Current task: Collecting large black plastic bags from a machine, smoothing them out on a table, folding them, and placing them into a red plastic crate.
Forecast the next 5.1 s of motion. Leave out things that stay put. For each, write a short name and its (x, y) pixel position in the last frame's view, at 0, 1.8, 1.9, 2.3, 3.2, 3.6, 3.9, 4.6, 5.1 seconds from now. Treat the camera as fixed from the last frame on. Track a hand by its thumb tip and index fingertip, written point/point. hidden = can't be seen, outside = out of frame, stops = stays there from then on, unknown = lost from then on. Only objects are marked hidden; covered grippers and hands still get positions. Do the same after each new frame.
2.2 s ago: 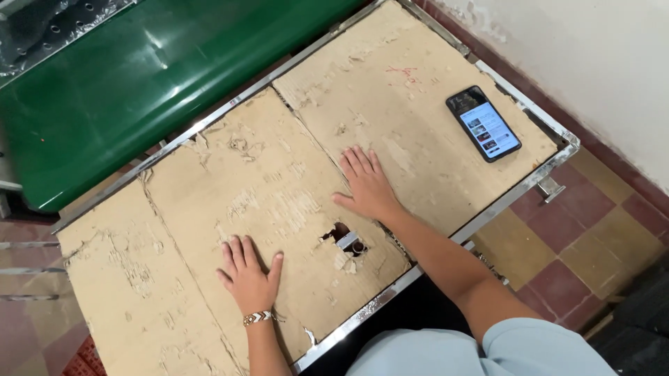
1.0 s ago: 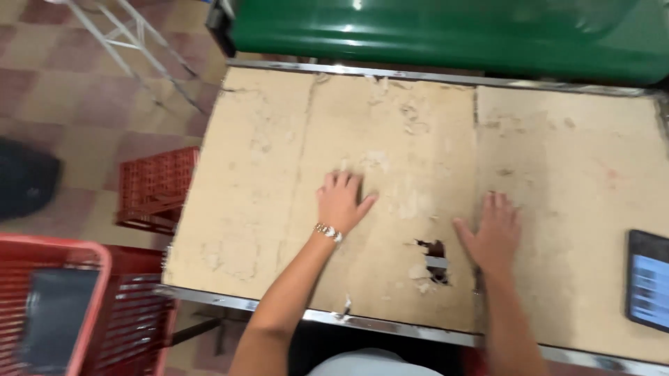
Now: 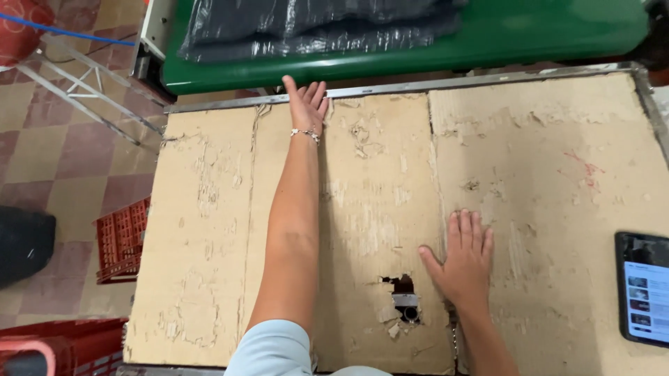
stack of large black plastic bags: (319, 23) (291, 322) (300, 243) (343, 225) (339, 234) (335, 242) (321, 237) (304, 291) (294, 308)
left hand: (281, 75)/(303, 90) (127, 223)/(121, 162) (154, 124)/(145, 84) (176, 280)/(183, 289) (208, 296)/(215, 287) (216, 313)/(224, 293) (212, 320)/(214, 293) (192, 319)/(182, 334) (200, 361)/(178, 356)
right hand: (421, 249)/(452, 216) (541, 272)/(519, 253) (598, 185)/(553, 162) (527, 311)/(540, 313) (525, 303)/(538, 291) (534, 296)/(539, 281) (533, 309)/(553, 303) (550, 344)/(551, 319) outside/(505, 355)

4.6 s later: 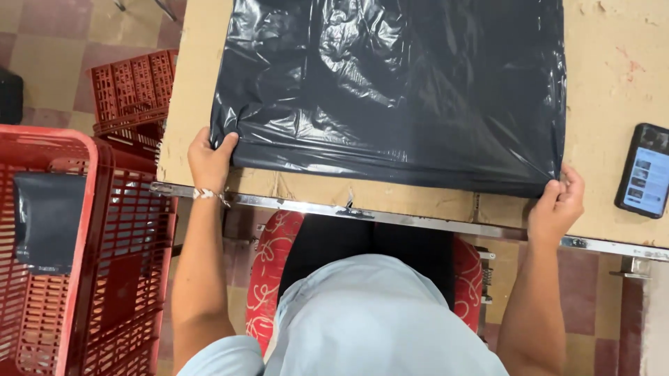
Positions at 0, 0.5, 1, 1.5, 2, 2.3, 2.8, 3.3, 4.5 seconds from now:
stack of large black plastic bags: (392, 63) (393, 61) (401, 51) (400, 63) (390, 51) (390, 58) (378, 67) (389, 50) (400, 88)
left hand: (232, 135)/(223, 147) (244, 166)/(224, 157) (306, 176)/(277, 134) (323, 108)/(302, 63) (312, 34)/outside (356, 10)/outside (345, 6)/outside outside outside
right hand: (559, 184)/(564, 166) (510, 209)/(520, 188) (450, 177)/(475, 142) (460, 113)/(490, 81) (448, 35)/(471, 4) (376, 18)/outside outside outside outside/(551, 5)

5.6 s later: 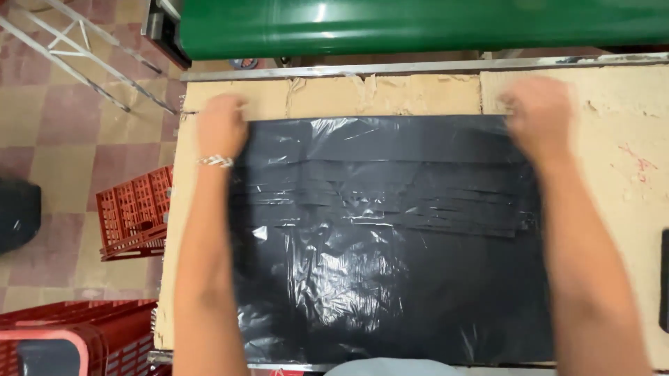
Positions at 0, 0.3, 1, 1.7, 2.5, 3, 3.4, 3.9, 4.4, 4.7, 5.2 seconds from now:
stack of large black plastic bags: (389, 238) (384, 242) (400, 228) (400, 273) (395, 269) (389, 265) (397, 317) (464, 277) (468, 282) (472, 285) (470, 296)
left hand: (239, 124)/(245, 110) (294, 153)/(285, 121) (172, 164)/(168, 162) (218, 305)/(220, 310) (340, 270)/(315, 227) (273, 329)/(265, 300) outside (371, 276)/(360, 281) (396, 260)/(388, 253) (424, 238)/(428, 215) (461, 268)/(456, 237)
right hand: (509, 108)/(501, 103) (428, 142)/(433, 112) (619, 147)/(624, 145) (580, 305)/(566, 319) (441, 243)/(461, 207) (426, 295)/(431, 263) outside/(338, 351) (454, 354)/(450, 335) (468, 357)/(464, 332) (510, 364)/(544, 334) (507, 292)/(524, 279)

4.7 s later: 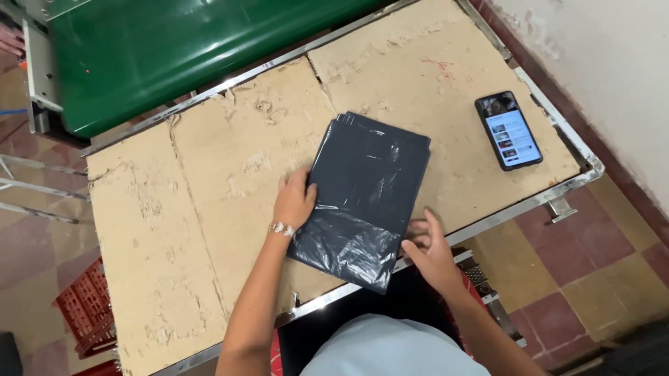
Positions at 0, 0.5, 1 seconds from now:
stack of large black plastic bags: (361, 201) (357, 207) outside
left hand: (315, 184)/(311, 167) (325, 184)/(315, 165) outside
right hand: (402, 241)/(426, 211) (382, 192)/(401, 180) (271, 243)/(256, 229)

